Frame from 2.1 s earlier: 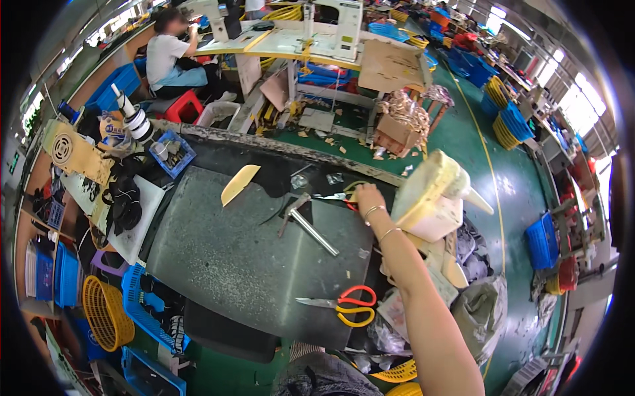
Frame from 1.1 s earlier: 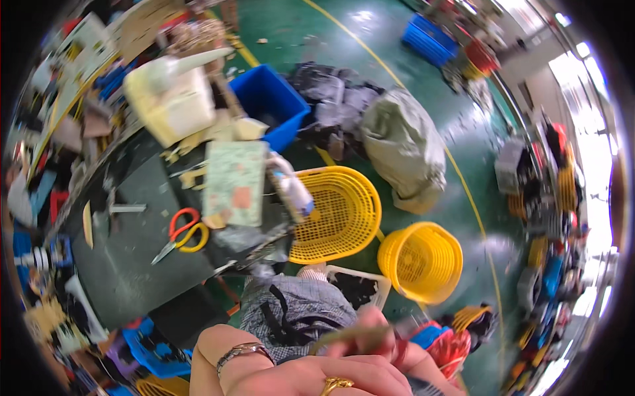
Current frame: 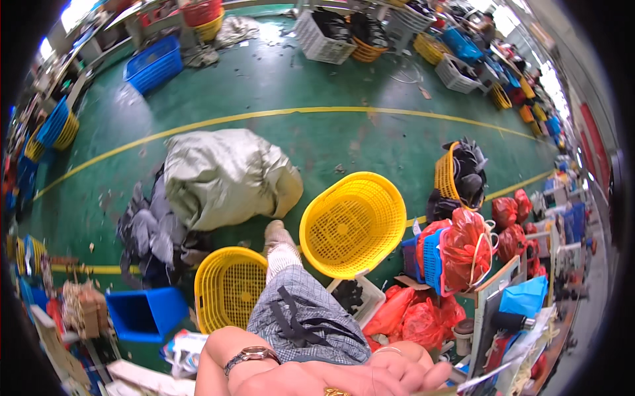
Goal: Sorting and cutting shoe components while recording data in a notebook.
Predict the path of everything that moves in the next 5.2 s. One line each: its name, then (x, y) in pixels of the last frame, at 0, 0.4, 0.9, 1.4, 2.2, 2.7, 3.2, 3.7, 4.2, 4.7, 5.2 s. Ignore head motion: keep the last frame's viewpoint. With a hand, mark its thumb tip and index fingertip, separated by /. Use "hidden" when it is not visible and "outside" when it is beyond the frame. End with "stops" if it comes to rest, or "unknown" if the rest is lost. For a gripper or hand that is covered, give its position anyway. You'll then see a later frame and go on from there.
scissors with red and olive handles: (371, 322) (413, 161) (269, 128) (207, 245) outside outside outside outside hidden hidden hidden
notebook: outside outside outside outside outside outside outside (156, 364) (162, 215) (110, 215) (98, 220)
black pen: outside outside outside outside outside outside outside (168, 328) (148, 238) (148, 156) (112, 190)
left hand: outside outside (110, 104)/(235, 49) unknown
right hand: (454, 394)/outside (372, 166)/(379, 168) (263, 174)/(261, 153) (230, 275)/(220, 266) outside outside outside (169, 327)/(172, 330) (188, 210)/(183, 224) (156, 176)/(158, 181) (127, 210)/(124, 202)

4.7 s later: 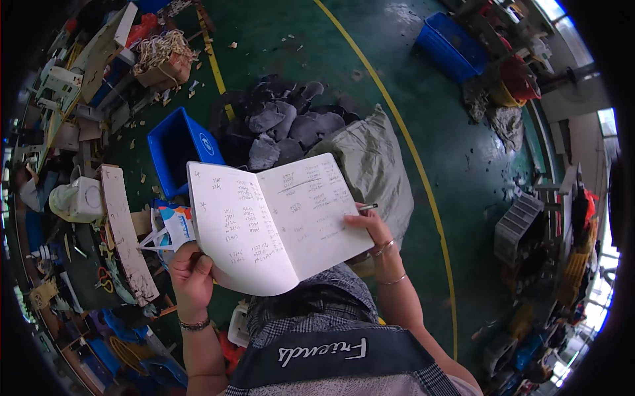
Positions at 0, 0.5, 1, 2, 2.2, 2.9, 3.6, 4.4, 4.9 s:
notebook: (273, 223) (255, 166) (287, 140) (328, 184) (335, 180) (326, 182) (335, 183) (344, 186) (344, 186)
black pen: (366, 207) (309, 172) (353, 120) (349, 146) (352, 152) (333, 155) (340, 146) (304, 138) (314, 141)
bundle of grey fleece shoe pieces: (270, 150) (270, 150) (270, 150) (270, 150) (270, 150) (270, 150) (270, 150) (291, 158) (289, 167)
left hand: (206, 258)/(205, 243) (265, 200)/(248, 182) (266, 190)/(269, 189) (337, 200)/(324, 204) (349, 183)/(331, 190) (330, 204)/(326, 203) (319, 192)/(304, 188) (318, 154)/(306, 156) (278, 181)/(270, 196)
right hand: (344, 217)/(339, 207) (290, 196)/(297, 181) (338, 134)/(344, 134) (342, 167)/(351, 156) (351, 167)/(352, 159) (331, 166)/(334, 160) (342, 152)/(344, 151) (301, 145)/(302, 142) (311, 148)/(311, 143)

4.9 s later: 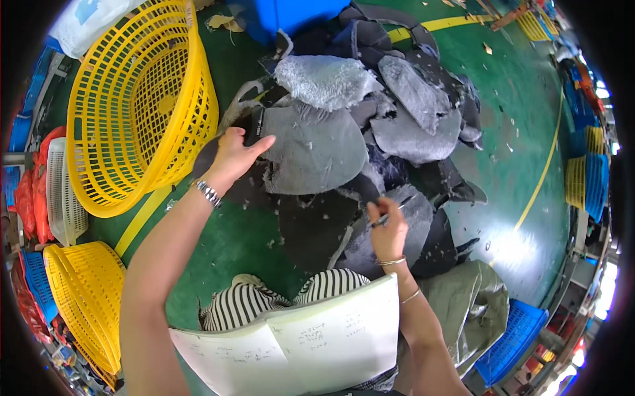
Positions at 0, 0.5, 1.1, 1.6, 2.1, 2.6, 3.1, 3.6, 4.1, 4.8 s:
notebook: (290, 346) (290, 346) (290, 346) (290, 346) (290, 346) (290, 346) (290, 346) (290, 346) (312, 359) (300, 342)
black pen: (390, 213) (375, 209) (403, 209) (395, 207) (388, 205) (456, 222) (409, 213) (395, 214) (458, 292) (369, 382)
bundle of grey fleece shoe pieces: (313, 158) (306, 179) (319, 196) (345, 185) (328, 184) (338, 166) (356, 180) (349, 184) (342, 183) (342, 183)
left hand: (271, 142)/(240, 133) (269, 176)/(267, 154) (301, 197)/(311, 166) (280, 181)/(279, 150) (349, 261)/(364, 249) (271, 81)/(257, 65) (335, 203)/(331, 177) (336, 206)/(330, 177) (309, 351)/(306, 325) (304, 318)/(302, 314)
right hand: (370, 205)/(381, 202) (357, 200)/(367, 200) (364, 197)/(371, 190) (397, 181)/(408, 186) (361, 198)/(385, 183) (435, 208)/(442, 212) (402, 206)/(408, 204) (380, 205)/(395, 205) (502, 320)/(470, 275) (345, 361)/(349, 356)

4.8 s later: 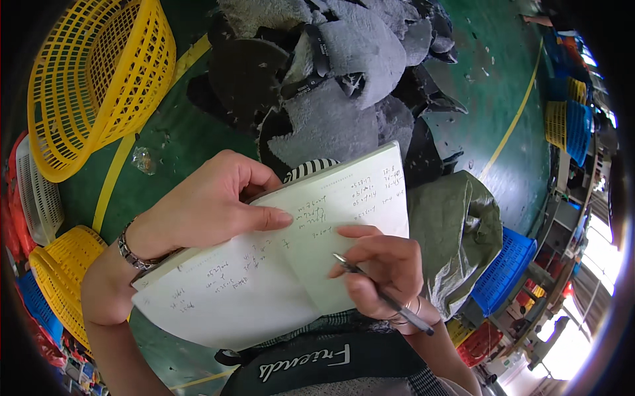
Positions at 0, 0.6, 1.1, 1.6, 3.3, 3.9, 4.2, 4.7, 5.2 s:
black pen: (383, 294) (372, 294) (364, 295) (366, 294) (372, 299) (376, 295) (377, 297) stops
left hand: (287, 221)/(284, 218) (286, 223)/(286, 219) (285, 226)/(288, 220) (287, 229)/(289, 222) (285, 237)/(285, 226) stops
right hand: (348, 269)/(352, 262) (331, 255)/(342, 263) (316, 262)/(329, 268) (323, 257)/(337, 264) (323, 260)/(339, 268) (332, 259)/(346, 267) (333, 258)/(348, 266) (338, 257)/(354, 268) (338, 256)/(353, 269)

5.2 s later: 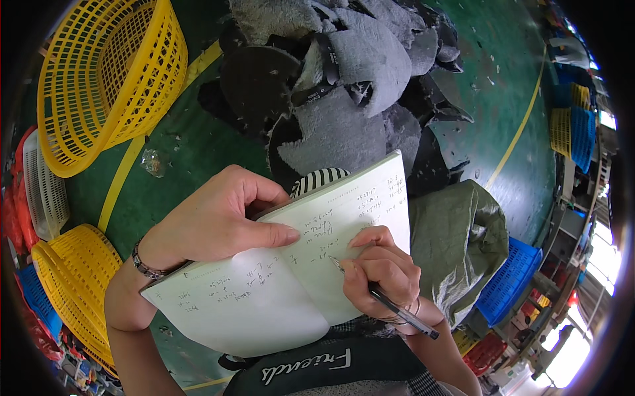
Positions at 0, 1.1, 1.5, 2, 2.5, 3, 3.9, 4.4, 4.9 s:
black pen: (387, 300) (404, 298) (407, 291) (408, 281) (407, 279) (411, 277) stops
left hand: (298, 238)/(299, 228) (292, 239)/(298, 228) (297, 243)/(304, 230) (303, 224)/(301, 224) stops
right hand: (345, 260)/(359, 272) (370, 260)/(378, 271) (372, 256)/(383, 268) (376, 243)/(383, 256) (365, 244)/(381, 256) (372, 238)/(388, 253) (374, 237)/(389, 253) stops

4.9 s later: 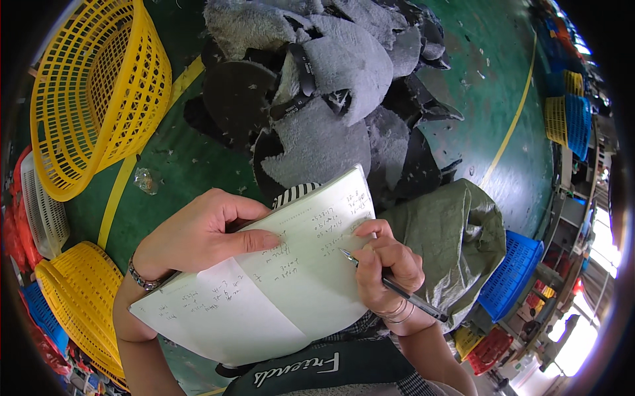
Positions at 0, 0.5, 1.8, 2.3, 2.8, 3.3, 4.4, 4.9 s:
black pen: (394, 286) (394, 284) (396, 286) (392, 287) (393, 286) (395, 285) (402, 281) (447, 271)
left hand: (277, 244)/(279, 239) (276, 243)/(279, 239) (272, 249)/(279, 234) (273, 248)/(281, 233) (272, 249)/(280, 233) (273, 248)/(279, 234) (271, 248)/(277, 234) (266, 243)/(268, 229)
right hand: (356, 249)/(372, 265) (358, 244)/(373, 264) (361, 249)/(372, 263) (352, 250)/(366, 266) (352, 250)/(367, 264) (356, 249)/(372, 266) (377, 242)/(382, 259) (449, 233)/(437, 219)

